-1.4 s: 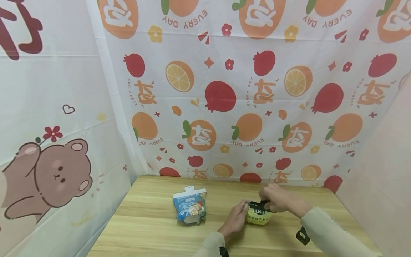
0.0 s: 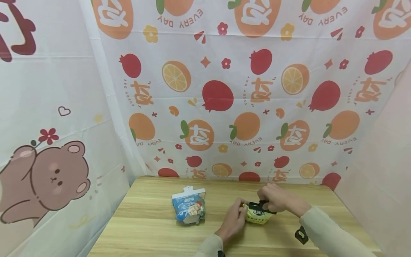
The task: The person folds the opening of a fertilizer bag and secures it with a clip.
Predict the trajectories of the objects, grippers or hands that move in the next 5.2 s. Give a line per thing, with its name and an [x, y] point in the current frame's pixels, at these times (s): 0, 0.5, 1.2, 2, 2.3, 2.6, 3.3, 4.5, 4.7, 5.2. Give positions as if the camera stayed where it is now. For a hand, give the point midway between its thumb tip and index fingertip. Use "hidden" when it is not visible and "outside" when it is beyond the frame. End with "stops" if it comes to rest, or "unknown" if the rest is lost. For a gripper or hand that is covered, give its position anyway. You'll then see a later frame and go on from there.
yellow fertilizer bag: [258, 216] [258, 215] [257, 215] [252, 205] [252, 203] [253, 206] [259, 215] stops
right hand: [257, 205] [257, 205] [253, 205] [253, 214] [250, 210] [250, 208] [247, 200] [250, 206] stops

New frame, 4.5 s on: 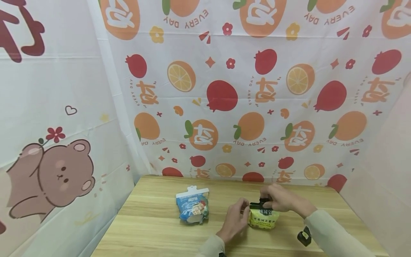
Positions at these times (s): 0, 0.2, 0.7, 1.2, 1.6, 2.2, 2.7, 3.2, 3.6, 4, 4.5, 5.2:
right hand: [254, 206] [254, 206] [255, 207] [255, 207] [257, 208] [253, 207] [253, 204] [259, 196] [268, 201] [268, 220] [261, 226] [260, 224]

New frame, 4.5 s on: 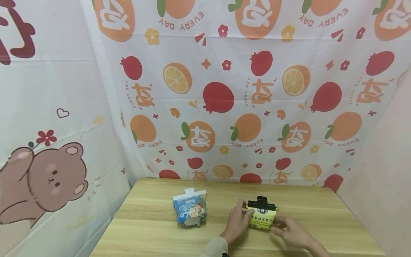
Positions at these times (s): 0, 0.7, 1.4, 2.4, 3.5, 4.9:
yellow fertilizer bag: [261, 217] [260, 216] [260, 215] [259, 212] [255, 210] [252, 210]
black bag clip: [261, 204] [260, 203] [260, 201] [258, 197] [253, 196] [249, 198]
left hand: [242, 208] [241, 208] [238, 210] [237, 208] [233, 205] [231, 206]
right hand: [259, 227] [258, 226] [256, 225] [255, 221] [251, 219] [250, 217]

